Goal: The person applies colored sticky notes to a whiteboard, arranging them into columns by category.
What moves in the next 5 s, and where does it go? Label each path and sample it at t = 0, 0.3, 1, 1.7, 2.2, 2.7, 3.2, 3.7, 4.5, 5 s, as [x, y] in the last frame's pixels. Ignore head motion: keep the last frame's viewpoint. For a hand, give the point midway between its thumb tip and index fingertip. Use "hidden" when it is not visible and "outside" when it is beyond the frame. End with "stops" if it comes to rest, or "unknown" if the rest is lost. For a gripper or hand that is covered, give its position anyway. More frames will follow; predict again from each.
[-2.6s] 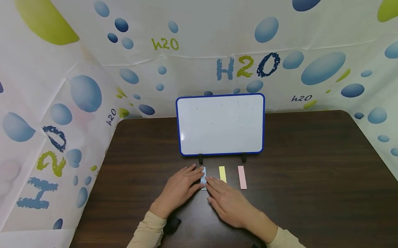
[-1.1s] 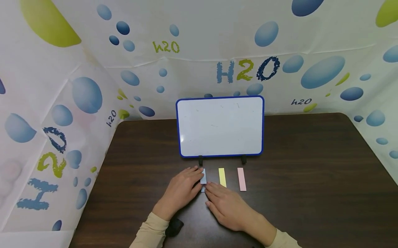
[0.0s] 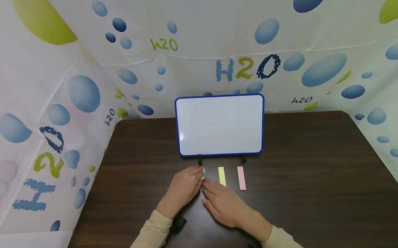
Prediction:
light blue sticky note: [203, 174] [203, 175] [202, 174] [198, 172] [197, 171] [197, 169] [195, 165] [189, 161] [190, 150] [189, 140]
left hand: [199, 176] [199, 176] [197, 175] [195, 170] [194, 168] [193, 167] [190, 165] [184, 156] [186, 145] [185, 134]

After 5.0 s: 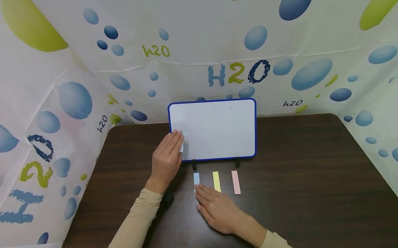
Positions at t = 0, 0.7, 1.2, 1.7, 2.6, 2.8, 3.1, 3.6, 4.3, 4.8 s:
light blue sticky note: [182, 145] [182, 136] [179, 128] [176, 119] [181, 116] stops

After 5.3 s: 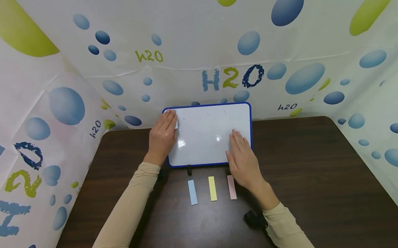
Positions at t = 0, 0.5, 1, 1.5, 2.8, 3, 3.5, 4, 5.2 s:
left hand: [172, 119] [172, 119] [174, 120] [176, 123] [176, 130] [176, 130] [176, 131] [176, 132] [186, 159]

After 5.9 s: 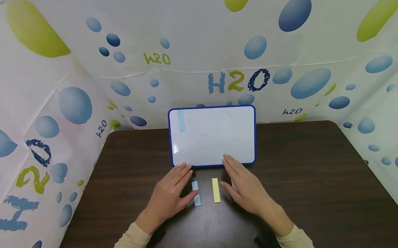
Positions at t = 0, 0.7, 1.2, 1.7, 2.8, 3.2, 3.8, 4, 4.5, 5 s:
left hand: [192, 181] [194, 194] [192, 195] [192, 195] [190, 194] [191, 196] [190, 191] stops
right hand: [218, 172] [207, 182] [197, 197] [194, 203] [194, 205] [193, 204] [193, 203] [192, 205] stops

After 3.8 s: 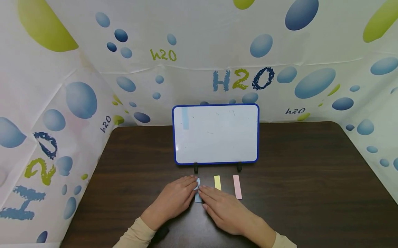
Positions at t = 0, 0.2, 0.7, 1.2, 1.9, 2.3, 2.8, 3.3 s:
light blue sticky note: [197, 185] [198, 184] [198, 184] [199, 185] [198, 185] [197, 184] [195, 181] [194, 178]
left hand: [193, 187] [193, 187] [194, 187] [195, 186] [194, 185] [193, 183] [191, 179] [191, 175]

